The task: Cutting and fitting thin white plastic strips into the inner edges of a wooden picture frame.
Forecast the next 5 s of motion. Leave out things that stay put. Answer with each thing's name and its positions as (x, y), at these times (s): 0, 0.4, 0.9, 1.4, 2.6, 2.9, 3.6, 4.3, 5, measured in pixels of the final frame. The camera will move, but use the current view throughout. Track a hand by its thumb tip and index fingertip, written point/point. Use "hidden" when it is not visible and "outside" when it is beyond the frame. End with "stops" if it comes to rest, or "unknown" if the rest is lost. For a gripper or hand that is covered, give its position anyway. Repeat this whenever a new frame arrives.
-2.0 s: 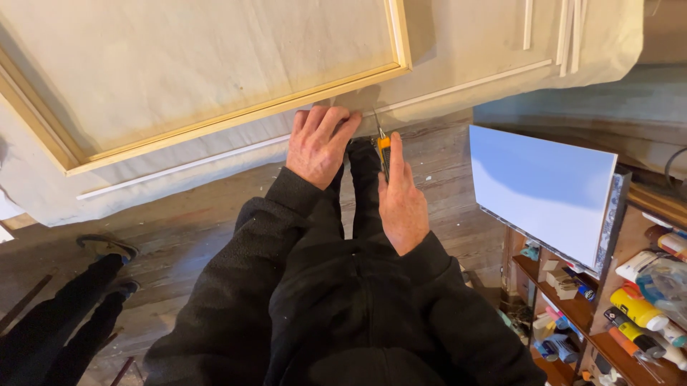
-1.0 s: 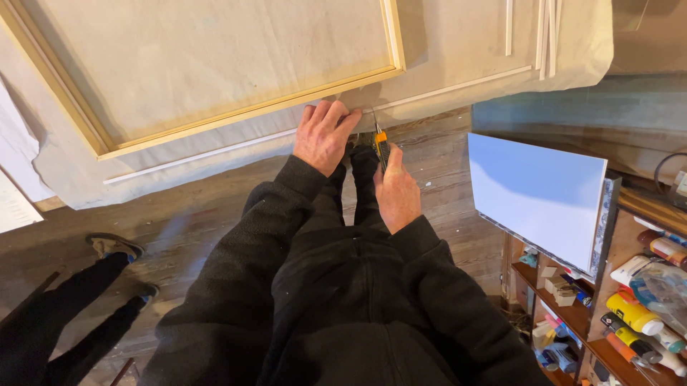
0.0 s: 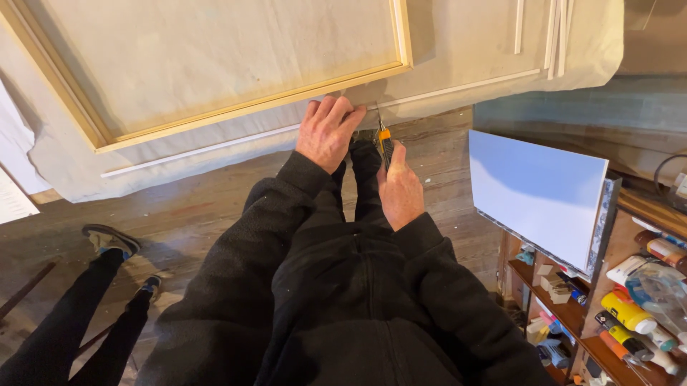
yellow and black utility knife: (384, 140) (386, 139) (385, 138) (385, 144) outside (500, 41) (239, 244) (94, 334) (79, 336)
long thin white plastic strip: (242, 140) (243, 137) (242, 136) (240, 141) (268, 133) (300, 154) (233, 314) (98, 374) (93, 377)
left hand: (356, 108)/(363, 109) (351, 106)/(354, 109) (348, 104)/(349, 111) (344, 107)/(346, 115) (346, 117)/(348, 119) (375, 132)/(379, 125) (233, 322)/(234, 305) outside/(103, 383) (96, 384)/(93, 378)
right hand: (383, 165)/(391, 145) (384, 164)/(393, 143) (383, 164)/(391, 142) (385, 163)/(394, 144) outside (470, 89)/(482, 69) (224, 307)/(244, 275) (100, 367)/(114, 353) (84, 366)/(96, 355)

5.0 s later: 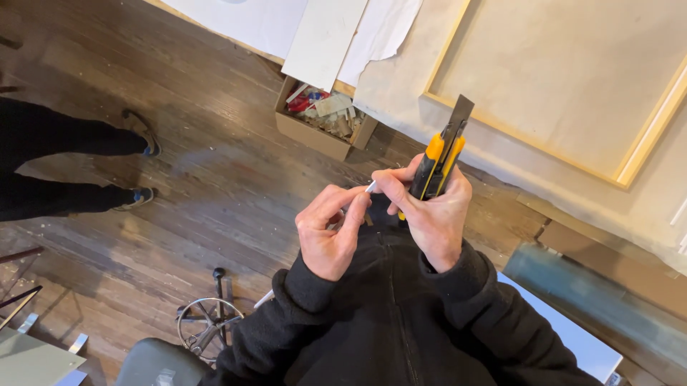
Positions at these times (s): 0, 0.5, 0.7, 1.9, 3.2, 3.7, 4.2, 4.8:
yellow and black utility knife: (440, 157) (441, 156) (441, 166) (455, 160) (454, 163) (455, 160) (454, 160) (461, 160)
long thin white plastic strip: (370, 188) (375, 186) (372, 187) (387, 188) (380, 188) (380, 185) (381, 186) (390, 183)
left hand: (364, 194)/(371, 188) (363, 198)/(373, 192) (366, 196)/(375, 191) (374, 198)/(387, 195) (377, 193)/(385, 187) (377, 192)/(385, 187) (376, 191)/(385, 188) (379, 194)/(391, 190)
right hand: (380, 175)/(405, 177) (388, 176)/(411, 173) (383, 176)/(409, 178) (405, 173)/(424, 178) (389, 175)/(416, 178) (392, 174)/(417, 176) (391, 172)/(415, 174) (408, 169)/(426, 172)

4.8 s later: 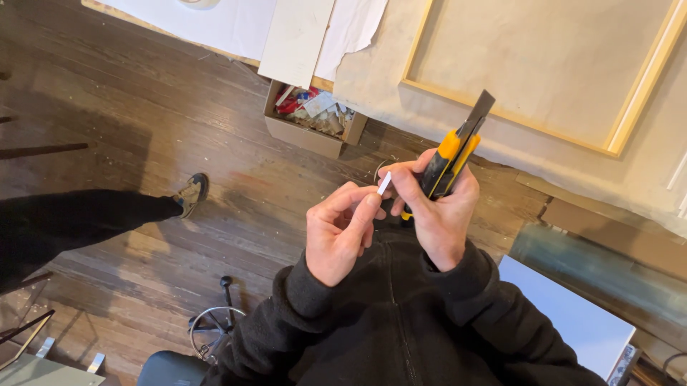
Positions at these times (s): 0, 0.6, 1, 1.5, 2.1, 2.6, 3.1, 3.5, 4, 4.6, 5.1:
yellow and black utility knife: (452, 154) (449, 165) (450, 158) (447, 156) (454, 162) (447, 161) (449, 149) (450, 159) (457, 150) (466, 173) (469, 206)
long thin white plastic strip: (383, 184) (390, 182) (379, 190) (377, 186) (379, 184) (378, 180) (381, 180) (381, 187) (389, 191) (394, 198) (412, 191)
left hand: (373, 197)/(385, 191) (380, 201)/(391, 196) (379, 197)/(384, 189) (378, 192)/(384, 183) (375, 189)/(382, 182) (373, 191)/(380, 184) (371, 196)/(382, 188) (372, 197)/(382, 187) (379, 205)/(390, 199) (395, 205)/(405, 201) (402, 203)/(414, 180)
right hand: (399, 170)/(418, 170) (380, 187)/(419, 175) (386, 179)/(413, 180) (387, 170)/(413, 172) (388, 172)/(411, 176) (384, 173)/(406, 173) (399, 167)/(413, 167) (389, 171)/(413, 171) (413, 166)/(419, 172) (403, 180)/(432, 182) (414, 191)/(430, 177)

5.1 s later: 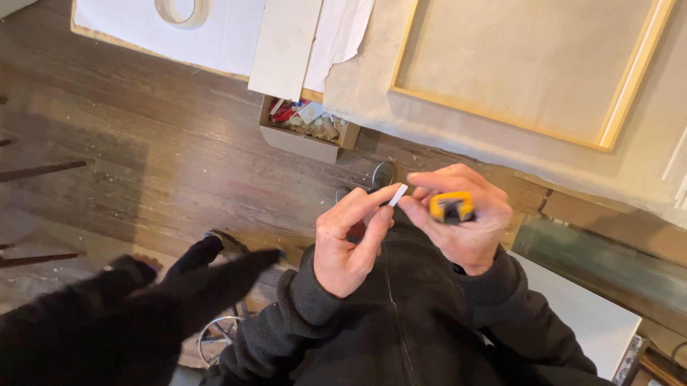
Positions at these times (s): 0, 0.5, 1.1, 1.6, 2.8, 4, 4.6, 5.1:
yellow and black utility knife: (452, 207) (426, 242) (424, 244) (420, 235) (381, 189) (426, 161) (412, 162) (421, 166)
long thin white plastic strip: (396, 196) (403, 198) (404, 197) (399, 197) (172, 183) (370, 177) (360, 163) (358, 169)
left hand: (387, 208)/(396, 185) (393, 212)/(406, 191) (392, 214)/(405, 191) (388, 209)/(401, 187) (152, 157)/(153, 141) (359, 196)/(361, 158) (353, 180)/(357, 161) (349, 179)/(354, 162)
right hand: (399, 196)/(413, 181) (426, 201)/(412, 199) (423, 196)/(414, 196) (420, 197)/(410, 192) (354, 215)/(376, 212) (373, 172)/(387, 158) (359, 167)/(366, 169) (368, 170)/(367, 167)

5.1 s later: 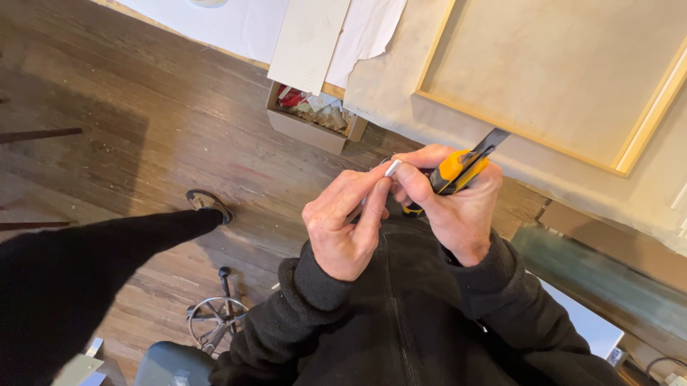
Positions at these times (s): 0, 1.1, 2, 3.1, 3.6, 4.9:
yellow and black utility knife: (457, 172) (463, 178) (460, 182) (453, 193) (452, 201) (456, 176)
long thin white plastic strip: (392, 169) (402, 184) (395, 192) (389, 193) (392, 188) (393, 176)
left hand: (384, 180)/(392, 163) (396, 195)/(408, 178) (400, 198)/(413, 186) (389, 198)/(398, 183) (387, 194)/(398, 183) (380, 191)/(391, 169)
right hand: (401, 170)/(399, 167) (406, 178)/(401, 171) (398, 176)/(410, 183) (388, 188)/(395, 188) (396, 186)/(393, 184) (406, 169)/(403, 170)

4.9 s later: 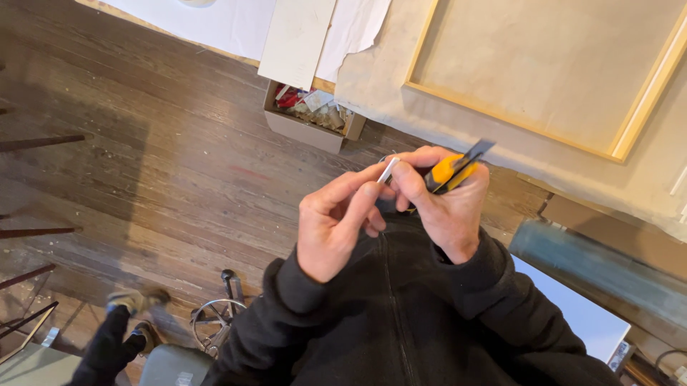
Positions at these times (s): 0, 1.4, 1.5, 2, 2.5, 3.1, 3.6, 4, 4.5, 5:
yellow and black utility knife: (451, 172) (450, 180) (447, 181) (449, 200) (443, 227) (436, 239) (440, 232) (434, 240) (464, 218) (456, 193)
long thin white plastic strip: (386, 173) (394, 181) (393, 178) (386, 177) (394, 181) (395, 187) (391, 186) (389, 193) (395, 192) (386, 196)
left hand: (372, 189)/(384, 166) (385, 199)/(394, 192) (380, 200)/(390, 195) (380, 193)/(389, 168) (387, 202)/(399, 179) (386, 208)/(400, 187) (383, 208)/(397, 186) (384, 210)/(396, 187) (385, 213)/(402, 194) (382, 206)/(396, 185)
right hand: (399, 166)/(396, 166) (390, 173)/(398, 169) (388, 174)/(396, 168) (388, 173)/(400, 162) (399, 175)/(403, 183) (399, 185)/(397, 189) (394, 185)/(399, 185) (391, 187)/(391, 189) (392, 198)/(412, 185) (393, 184)/(389, 182)

